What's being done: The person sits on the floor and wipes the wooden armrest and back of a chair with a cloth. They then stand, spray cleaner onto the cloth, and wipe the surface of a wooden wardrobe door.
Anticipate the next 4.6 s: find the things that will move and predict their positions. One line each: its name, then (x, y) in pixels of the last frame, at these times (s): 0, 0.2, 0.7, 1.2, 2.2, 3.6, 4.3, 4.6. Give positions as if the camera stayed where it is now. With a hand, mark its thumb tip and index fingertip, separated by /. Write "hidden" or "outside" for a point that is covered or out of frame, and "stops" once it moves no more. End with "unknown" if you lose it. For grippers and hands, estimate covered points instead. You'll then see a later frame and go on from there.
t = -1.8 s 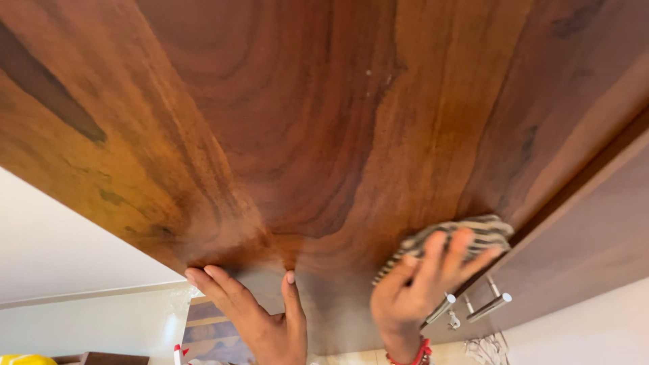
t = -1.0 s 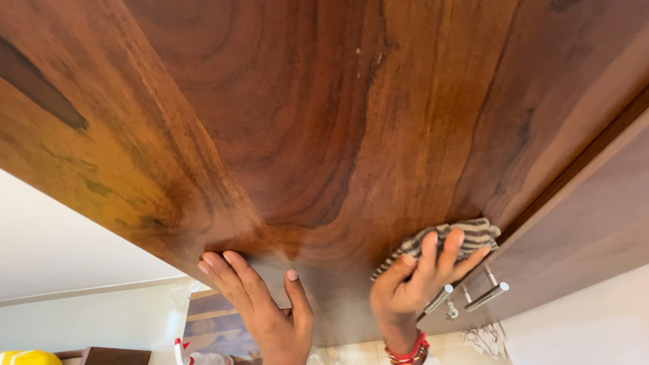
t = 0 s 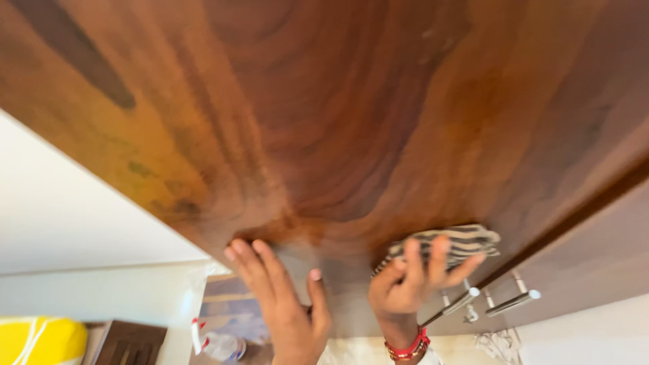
striped cleaning cloth: (441, 247) (384, 258) (386, 232) (356, 231) (338, 263) (330, 261) (314, 239) (290, 253)
left hand: (312, 269)/(259, 241) (311, 270)/(265, 241) (299, 284)/(304, 257) (278, 295)/(289, 269) (225, 280)/(217, 261) (240, 274)/(228, 258) stops
right hand: (407, 261)/(413, 241) (345, 265)/(333, 260) (351, 244)/(340, 231) (359, 244)/(360, 224) (316, 266)/(301, 259) (299, 269)/(286, 269) (283, 255)/(271, 246) (259, 265)/(243, 259)

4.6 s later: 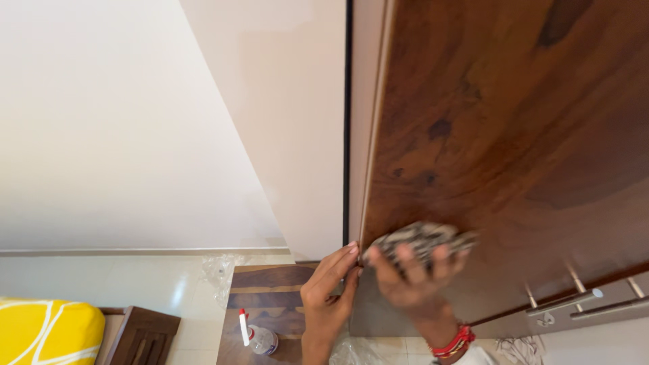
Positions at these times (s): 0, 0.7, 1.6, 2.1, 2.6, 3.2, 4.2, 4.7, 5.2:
striped cleaning cloth: (421, 245) (449, 269) (612, 230) (639, 241) outside outside outside outside outside
left hand: (357, 268)/(355, 247) (345, 276)/(354, 268) (490, 276)/(507, 252) (589, 269)/(570, 231) (626, 286)/(580, 239) (646, 294)/(588, 242) (609, 289)/(571, 242) (592, 288)/(562, 243) (505, 255)/(479, 220)
right hand: (377, 257)/(372, 250) (413, 269)/(408, 261) (572, 246)/(578, 235) (601, 263)/(616, 247) (631, 268)/(637, 251) (636, 255)/(646, 244) outside outside outside

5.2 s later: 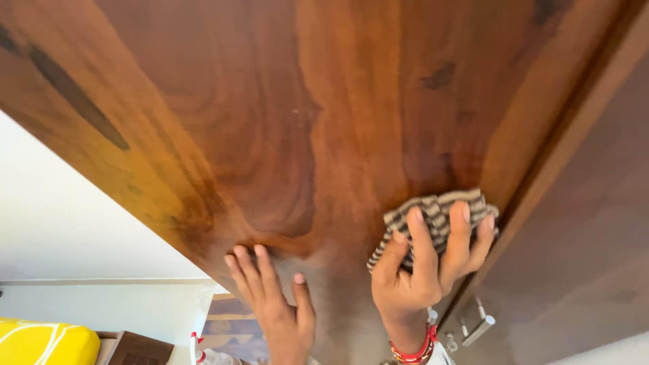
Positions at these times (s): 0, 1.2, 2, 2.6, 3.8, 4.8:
striped cleaning cloth: (433, 226) (288, 239) (250, 235) (318, 189) (288, 194) (280, 230)
left hand: (297, 274)/(259, 246) (272, 274)/(240, 248) (264, 290)/(250, 261) (265, 296)/(247, 262) (266, 300)/(245, 267) (261, 298)/(242, 266)
right hand: (406, 232)/(410, 215) (254, 257)/(242, 245) (224, 252)/(198, 244) (302, 210)/(301, 177) (264, 207)/(236, 198) (276, 245)/(259, 230)

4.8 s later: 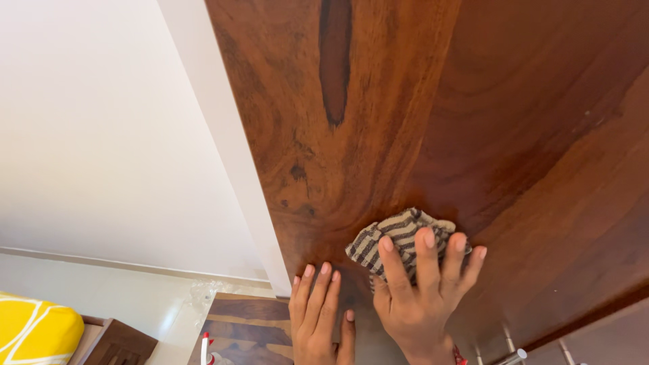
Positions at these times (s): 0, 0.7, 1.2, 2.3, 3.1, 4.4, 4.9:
striped cleaning cloth: (403, 243) (395, 253) (414, 297) (397, 247) (539, 221) (366, 153) (319, 178)
left hand: (344, 313)/(334, 275) (378, 283)/(366, 258) (377, 298)/(364, 252) (315, 270)/(314, 240) (347, 295)/(329, 255) (342, 303)/(320, 264) (349, 298)/(325, 264)
right hand: (388, 259)/(385, 240) (403, 281)/(421, 255) (396, 311)/(424, 294) (374, 255)/(401, 232) (493, 222)/(572, 202) (362, 171)/(356, 131) (321, 198)/(312, 166)

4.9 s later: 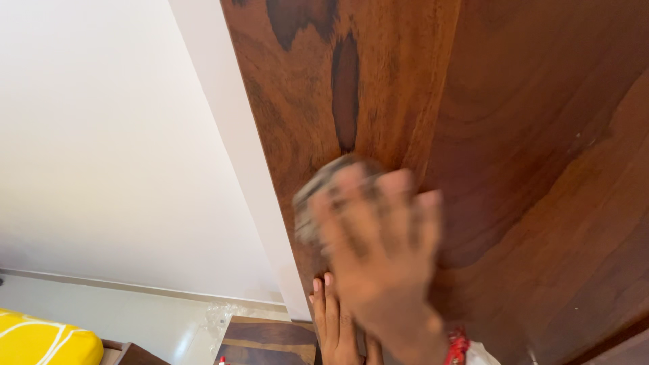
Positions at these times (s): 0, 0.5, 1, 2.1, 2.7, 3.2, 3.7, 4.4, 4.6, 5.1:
striped cleaning cloth: (335, 201) (465, 132) (317, 164) (542, 254) (471, 291) (509, 302) (560, 331) (539, 338) (566, 345) (424, 339)
left hand: (367, 318)/(342, 285) (368, 319)/(341, 286) (368, 314)/(340, 285) (368, 318)/(340, 285) (390, 312)/(341, 283) (418, 312)/(391, 279) (412, 315)/(384, 279) (409, 314)/(382, 277) (412, 319)/(382, 280) (406, 324)/(373, 284)
right hand: (337, 219)/(328, 190) (433, 159)/(472, 115) (329, 182)/(311, 149) (499, 262)/(566, 239) (464, 320)/(472, 293) (479, 324)/(480, 294) (530, 336)/(551, 323) (516, 348)/(531, 331) (539, 336)/(589, 337) (410, 339)/(410, 332)

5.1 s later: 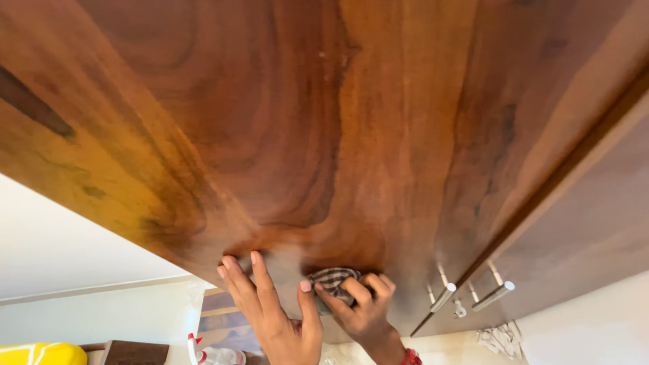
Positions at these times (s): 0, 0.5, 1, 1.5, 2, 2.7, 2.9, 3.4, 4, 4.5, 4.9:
striped cleaning cloth: (334, 286) (436, 265) (346, 282) (428, 259) (373, 262) (317, 277) (307, 254) (311, 274) (276, 287) (265, 292) (271, 273)
left hand: (303, 281)/(256, 254) (289, 286)/(244, 258) (280, 287)/(235, 260) (294, 280)/(243, 258) (291, 281)/(239, 260) (253, 288)/(212, 267) (244, 291)/(212, 268) (223, 305)/(211, 272) (207, 312)/(184, 277) (214, 319)/(194, 277) (238, 300)/(219, 270)
right hand: (324, 288)/(316, 285) (415, 256)/(455, 254) (343, 280)/(339, 275) (409, 251)/(442, 244) (353, 262)/(370, 253) (304, 287)/(303, 276) (289, 261)/(295, 256) (290, 286)/(299, 269) (287, 303)/(262, 282) (271, 299)/(249, 280) (261, 295)/(265, 274)

